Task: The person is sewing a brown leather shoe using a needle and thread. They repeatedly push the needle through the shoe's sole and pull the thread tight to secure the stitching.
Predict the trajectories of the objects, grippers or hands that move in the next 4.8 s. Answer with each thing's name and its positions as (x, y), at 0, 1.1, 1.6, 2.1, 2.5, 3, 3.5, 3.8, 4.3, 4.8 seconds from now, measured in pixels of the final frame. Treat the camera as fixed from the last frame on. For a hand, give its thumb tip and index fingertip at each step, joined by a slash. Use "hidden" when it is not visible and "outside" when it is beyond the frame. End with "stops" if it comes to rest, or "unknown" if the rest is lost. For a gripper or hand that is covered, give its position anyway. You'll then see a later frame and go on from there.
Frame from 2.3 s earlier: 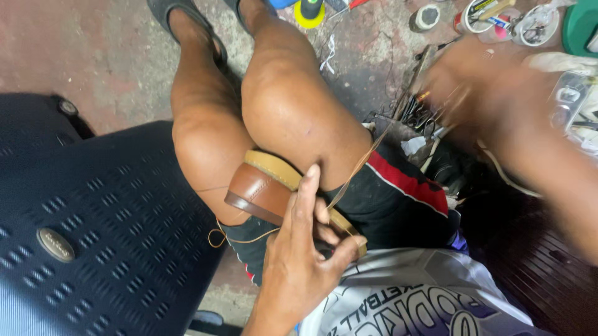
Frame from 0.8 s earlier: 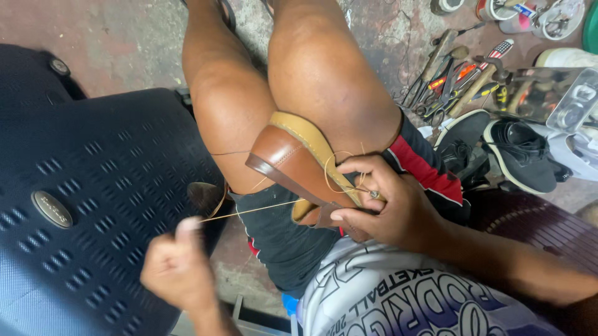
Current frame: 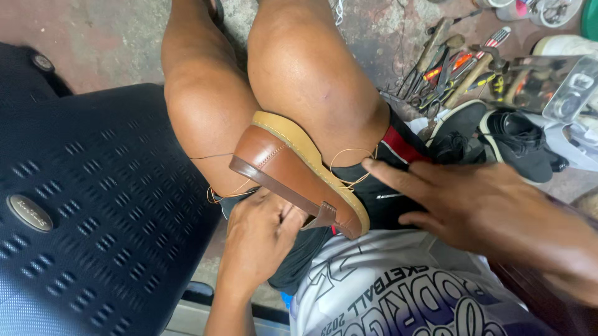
stitching awl needle: hidden hidden (415, 171) (411, 171) hidden hidden hidden hidden (350, 189) (348, 187)
tan sewing thread: (348, 163) (370, 185) (368, 184) (362, 181) (329, 162) (332, 156) (363, 150) stops
left hand: (302, 206)/(296, 202) (313, 209)/(304, 203) (304, 199)/(298, 202) (314, 202)/(302, 191) (314, 191)/(307, 190) (309, 198)/(307, 193) (321, 194)/(312, 189) (316, 197)/(315, 198) stops
right hand: (401, 222)/(369, 160) (395, 189)/(399, 175) (388, 188)/(397, 187) (380, 188)/(395, 183) (347, 190)/(352, 197) (349, 156)/(363, 173) (441, 123)/(411, 114) (411, 177)/(385, 159) (371, 194)/(347, 180) (379, 196)/(348, 175)

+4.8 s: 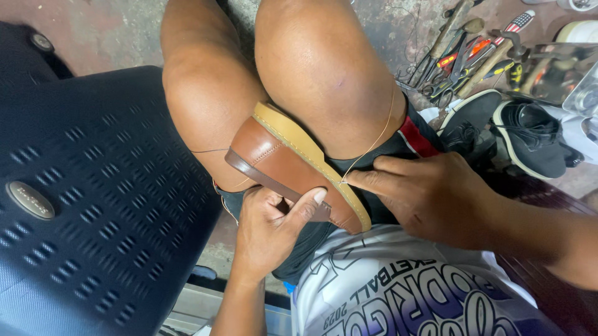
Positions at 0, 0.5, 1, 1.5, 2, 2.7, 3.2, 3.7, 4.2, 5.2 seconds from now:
brown leather shoe: (294, 168) (295, 165) (292, 162) (304, 162) (313, 161) (311, 158) (300, 166) (297, 165) (296, 165) (285, 167)
stitching awl needle: (353, 184) (352, 182) (352, 179) (351, 177) (363, 177) (368, 174) (348, 180) (345, 181) hidden hidden
tan sewing thread: (369, 149) (369, 149) (369, 149) (236, 198) (252, 214) (280, 225) (237, 188) (236, 186) (238, 189) (353, 190)
left hand: (321, 195)/(316, 197) (320, 190)/(312, 202) (315, 191)/(307, 201) (188, 222)/(177, 212) (221, 214)/(225, 212) (266, 235)/(261, 228) (293, 187)/(297, 194) (311, 196)/(305, 201) (312, 198)/(307, 200) (322, 227)/(320, 210)
right hand: (385, 195)/(353, 172) (382, 200)/(350, 174) (348, 193)/(347, 181) (361, 182)/(362, 177) (367, 182)/(366, 174) (366, 182)/(361, 173) (356, 183)/(355, 179) (361, 185)/(357, 181) (369, 195)/(356, 184) (379, 211)/(419, 194)

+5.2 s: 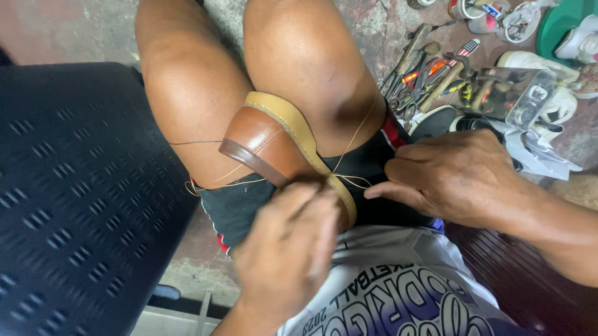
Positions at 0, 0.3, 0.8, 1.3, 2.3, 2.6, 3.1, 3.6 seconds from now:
brown leather shoe: (284, 154) (285, 151) (285, 151) (281, 152) (296, 163) (295, 158) (289, 156) (283, 160)
stitching awl needle: hidden hidden hidden hidden (393, 175) (366, 191) (358, 186) (351, 189)
tan sewing thread: (350, 179) (360, 195) (370, 188) (352, 168) (355, 175) (345, 180) (339, 179) (232, 207)
left hand: (323, 214)/(324, 195) (338, 199)/(344, 182) (327, 202)/(336, 151) (360, 212)/(331, 131) (260, 201)/(255, 175) (289, 203)/(274, 192) (255, 200)/(266, 211) (194, 201)/(176, 234)
right hand: (375, 200)/(412, 182) (363, 214)/(382, 183) (392, 204)/(394, 193) (388, 135)/(381, 126) (381, 195)/(361, 158) (338, 225)/(341, 168) (326, 218)/(330, 163) (320, 213)/(328, 166)

